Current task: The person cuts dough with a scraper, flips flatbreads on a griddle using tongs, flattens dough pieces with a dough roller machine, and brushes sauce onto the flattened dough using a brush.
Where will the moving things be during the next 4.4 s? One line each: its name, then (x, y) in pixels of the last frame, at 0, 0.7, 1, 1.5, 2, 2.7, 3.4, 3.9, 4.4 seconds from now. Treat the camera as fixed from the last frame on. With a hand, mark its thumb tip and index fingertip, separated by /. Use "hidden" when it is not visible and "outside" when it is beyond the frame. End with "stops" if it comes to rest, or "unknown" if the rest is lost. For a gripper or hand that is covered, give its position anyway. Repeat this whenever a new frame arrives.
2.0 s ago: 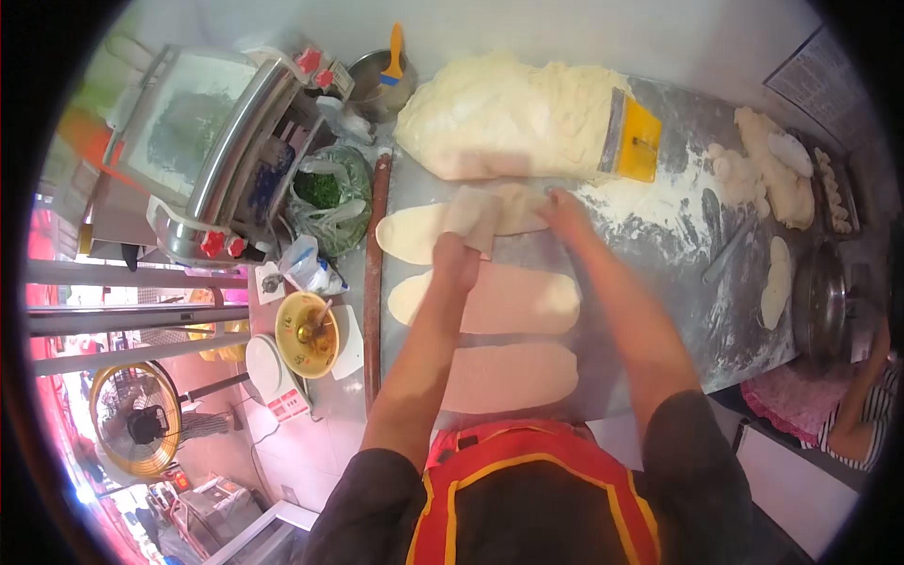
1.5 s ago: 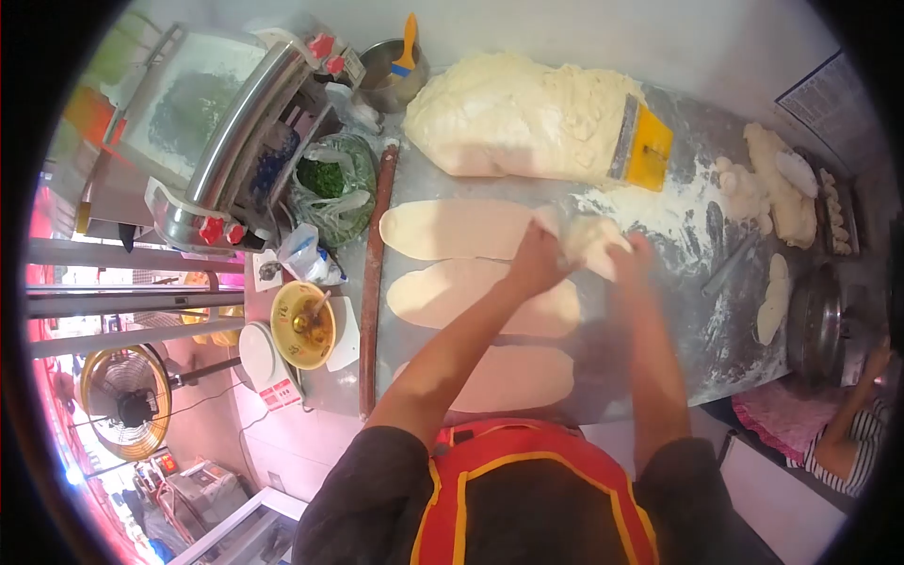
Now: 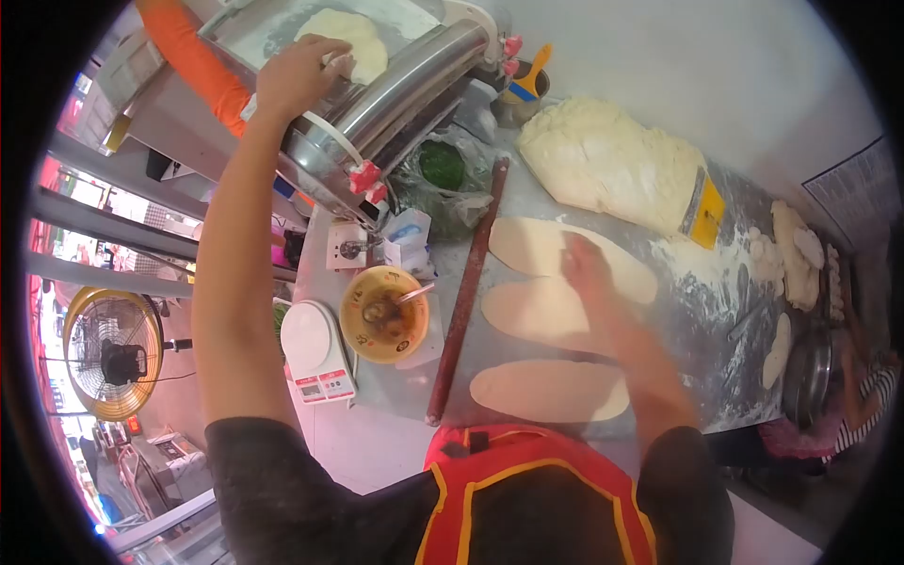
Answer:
piece of pale dough: (347, 42) (352, 48) (351, 44) (357, 52) (365, 56) (380, 64) (417, 117) (432, 129) (440, 140)
long wooden rolling pin: (468, 290) (444, 281) stops
left hand: (342, 59)/(342, 46) (339, 57)/(342, 46) (341, 57)/(344, 48) (342, 58)/(341, 55) (343, 62)/(343, 48) (344, 64)/(342, 50) (345, 70)/(343, 53) (346, 75)/(344, 58) (348, 78)/(351, 58)
right hand: (568, 255)/(568, 241) (444, 257)/(463, 262) (494, 266)/(497, 263) (431, 121)/(426, 119) (436, 100)/(409, 103) (437, 96)/(419, 91) (443, 131)/(437, 125) (464, 154)/(464, 139) (483, 176)/(482, 159)

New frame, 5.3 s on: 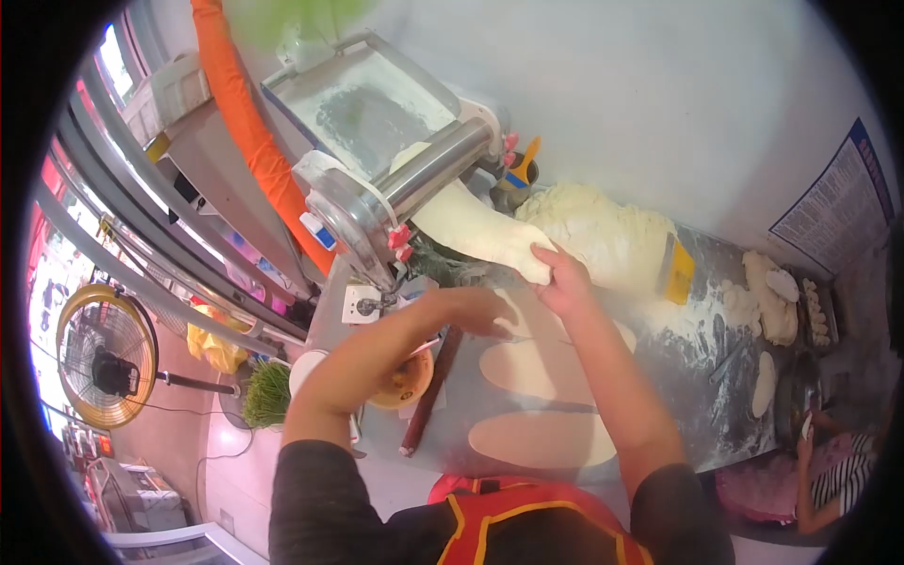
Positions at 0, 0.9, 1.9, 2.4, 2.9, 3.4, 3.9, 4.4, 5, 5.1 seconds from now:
piece of pale dough: (473, 226) (483, 263) (654, 408) (651, 402) (652, 379) stops
left hand: (505, 329)/(513, 323) (441, 211)/(453, 194) (657, 347)/(661, 351) (655, 347)/(654, 334) (580, 387)/(586, 373) (363, 326)/(352, 303) (355, 336)/(343, 319) (444, 428)/(443, 413) (492, 391)/(482, 366) (492, 391)/(481, 369)
right hand: (536, 247)/(529, 233) (555, 316)/(546, 300) (665, 468)/(661, 461) (651, 476)/(648, 481) (636, 437)/(656, 415) (600, 399)/(617, 372) (499, 376)/(501, 352) (523, 253)/(527, 244) (527, 146)/(522, 147) (529, 141)/(523, 143)

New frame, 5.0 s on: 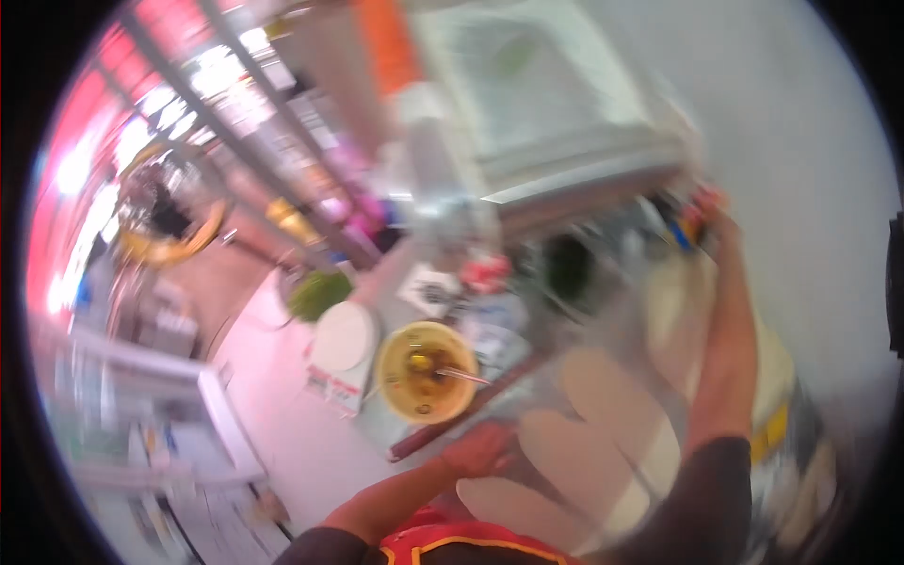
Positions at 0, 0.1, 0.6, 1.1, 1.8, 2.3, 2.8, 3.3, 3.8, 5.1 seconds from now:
orange and blue pastry brush: (689, 226) (694, 224) (706, 217) (606, 378) (457, 379) (467, 377) (495, 406) (650, 425) (620, 480) (648, 421)
yellow sauce bowl with spoon: (427, 371) (427, 371) (427, 371) (427, 371) (427, 371) (424, 370) (436, 395) (483, 409) (483, 407) (409, 391)
left hand: (511, 457)/(517, 429) (510, 458)/(515, 429) (511, 459)/(516, 431) (489, 458)/(491, 440) (371, 410)/(368, 394) (384, 394)/(389, 379) (393, 407)/(401, 391) (437, 430)/(444, 412) (438, 430)/(445, 414) (367, 416)/(373, 397)
right hand: (709, 197)/(702, 193) (712, 191)/(704, 189) (710, 211)/(714, 212) (609, 400)/(609, 388) (440, 388)/(446, 381) (460, 394)/(465, 385) (509, 438)/(509, 420) (661, 447)/(658, 439) (633, 502)/(634, 496) (646, 431)/(647, 432)

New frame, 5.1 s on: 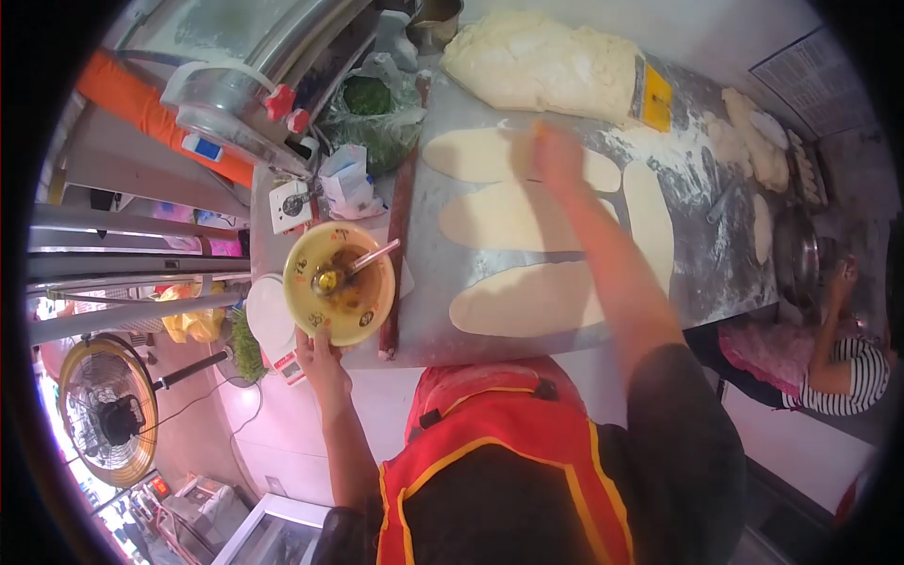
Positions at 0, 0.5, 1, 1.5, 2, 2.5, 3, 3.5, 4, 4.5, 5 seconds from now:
orange and blue pastry brush: (538, 144) (564, 151) (628, 154) (598, 136) (459, 245) (639, 242) (480, 265) (505, 268) (482, 254) (492, 251) (529, 248)
yellow sauce bowl with spoon: (339, 284) (344, 286) (375, 251) (379, 252) (349, 271) (366, 269) (448, 263) (447, 266) (451, 273) (454, 271) (446, 273)
left hand: (324, 327)/(316, 310) (331, 330)/(325, 315) (362, 291)/(355, 273) (363, 290)/(356, 272) (329, 314)/(325, 301) (339, 316)/(337, 299) (407, 299)/(405, 276) (404, 301)/(403, 277) (406, 304)/(408, 283) (406, 300)/(410, 279) (402, 295)/(404, 272)
right hand: (535, 140)/(540, 144) (567, 141)/(569, 145) (631, 145)/(629, 145) (594, 141)/(597, 140) (472, 263)/(459, 249) (652, 236)/(651, 234) (498, 261)/(498, 248) (521, 261)/(520, 253) (501, 240)/(497, 235) (507, 236)/(504, 230) (555, 240)/(548, 234)

